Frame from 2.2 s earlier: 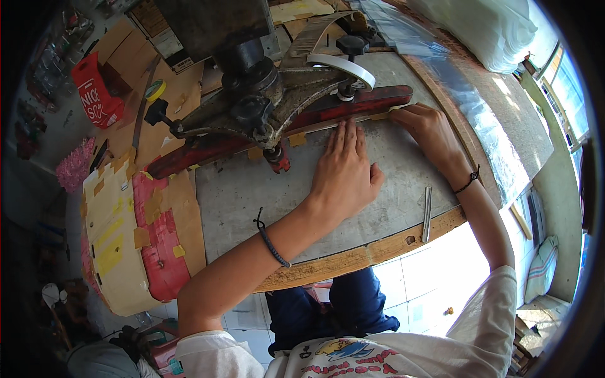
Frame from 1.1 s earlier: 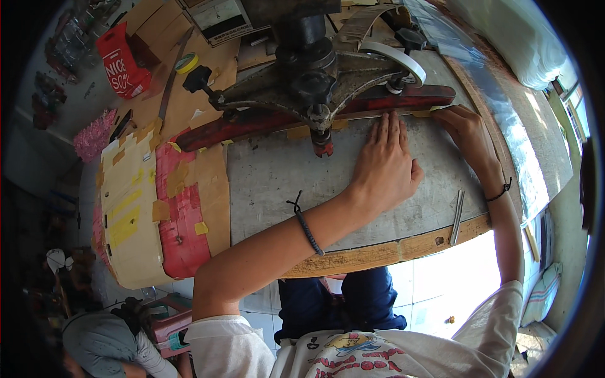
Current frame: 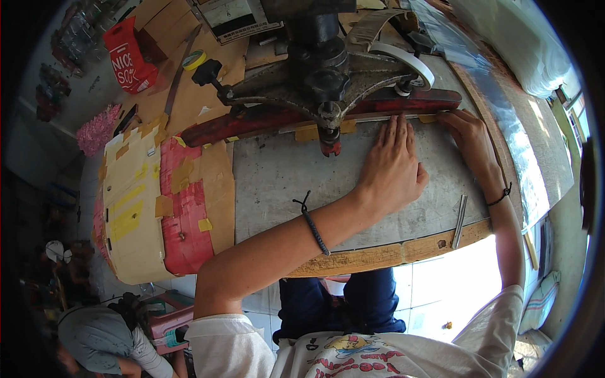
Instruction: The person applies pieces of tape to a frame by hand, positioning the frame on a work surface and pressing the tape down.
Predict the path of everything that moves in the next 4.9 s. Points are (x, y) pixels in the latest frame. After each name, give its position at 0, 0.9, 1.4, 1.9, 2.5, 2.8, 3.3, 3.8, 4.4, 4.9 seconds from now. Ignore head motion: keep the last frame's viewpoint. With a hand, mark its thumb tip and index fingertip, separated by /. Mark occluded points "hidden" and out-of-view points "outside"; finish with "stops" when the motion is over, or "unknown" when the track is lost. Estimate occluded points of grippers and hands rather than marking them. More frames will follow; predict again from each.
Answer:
long thin metal frame strip: (363, 119) (364, 119) (362, 119) (364, 119) (360, 116) (367, 116) (377, 117) (372, 117) stops
left hand: (417, 163)/(404, 123) (415, 163)/(403, 125) (412, 165)/(401, 126) (411, 165)/(400, 126) (373, 216)/(352, 212) (277, 165)/(273, 144) (271, 162)/(278, 137) (268, 165)/(272, 148) (271, 166)/(276, 137) (272, 166)/(279, 136)

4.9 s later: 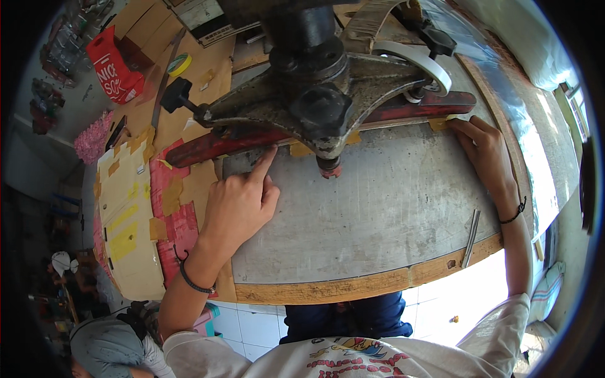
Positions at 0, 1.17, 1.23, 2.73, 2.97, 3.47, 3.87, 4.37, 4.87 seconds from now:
left hand: (266, 183)/(271, 148) (263, 184)/(269, 147) (263, 184)/(270, 147) (382, 227)/(400, 218) (407, 202)/(417, 162) (397, 184)/(396, 143) (400, 185)/(396, 145) (405, 192)/(404, 153) (405, 183)/(396, 143)
right hand: (459, 134)/(453, 122) (457, 137)/(451, 124) (458, 135)/(452, 123) (434, 141)/(424, 122) (432, 155)/(422, 134) (435, 155)/(424, 136) (436, 157)/(425, 136) (440, 158)/(429, 137) (443, 157)/(430, 136)

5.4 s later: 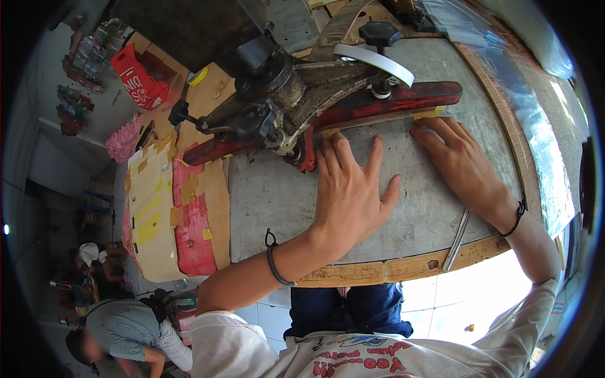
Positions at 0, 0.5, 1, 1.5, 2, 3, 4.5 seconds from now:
left hand: (392, 179)/(372, 138) (390, 179)/(379, 160) (300, 173)/(298, 162) (304, 169)/(306, 148) (300, 167)/(303, 149) (331, 157)/(327, 117) (385, 122)/(354, 90)
right hand: (437, 153)/(421, 131) (427, 142)/(423, 127) (430, 134)/(428, 123) (426, 140)/(424, 120) (427, 141)/(424, 122) (412, 133)/(418, 98) (430, 105)/(426, 78)

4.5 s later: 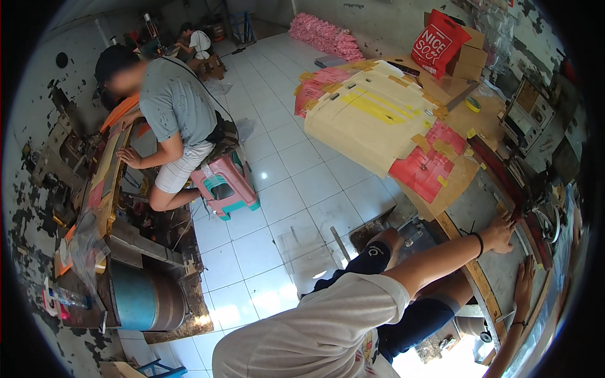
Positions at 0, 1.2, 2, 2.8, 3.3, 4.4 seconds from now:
left hand: (512, 247)/(515, 221) (509, 240)/(511, 214) (511, 254)/(517, 229) (506, 235)/(505, 204) (501, 237)/(500, 210) (493, 298)/(502, 290)
right hand: (523, 265)/(531, 255) (513, 251)/(522, 248) (515, 259)/(527, 258) (518, 270)/(523, 263) (496, 319)/(506, 307) (499, 321)/(501, 321)

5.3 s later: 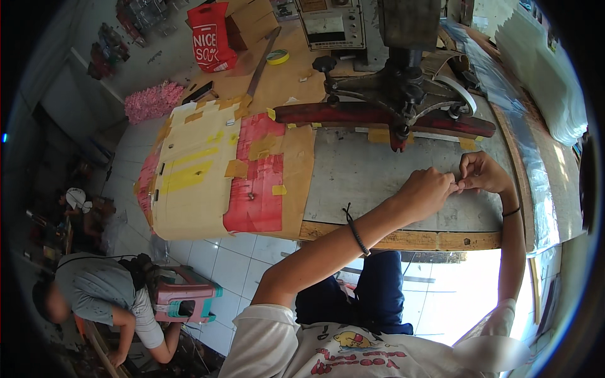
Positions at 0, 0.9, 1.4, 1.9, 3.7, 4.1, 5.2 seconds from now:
short shiny metal strip: (458, 185) (460, 190) (477, 199) (472, 187) (456, 207) (431, 215) (407, 165)
white paper scrap: hidden hidden (292, 85) (280, 66) hidden hidden hidden
piece of yellow-brown tape: hidden (298, 70) (298, 70) (298, 70) (280, 92) (272, 67) outside
left hand: (455, 188)/(445, 190) (279, 62)/(279, 56) (291, 90)/(294, 90) (282, 61)/(286, 67) (290, 83)/(298, 76) (273, 74)/(281, 60) outside
right hand: (460, 186)/(465, 176) (468, 183)/(469, 175) (484, 193)/(484, 185) (479, 178)/(485, 177) (464, 197)/(469, 194) (443, 204)/(442, 200) (343, 20)/(335, 3)

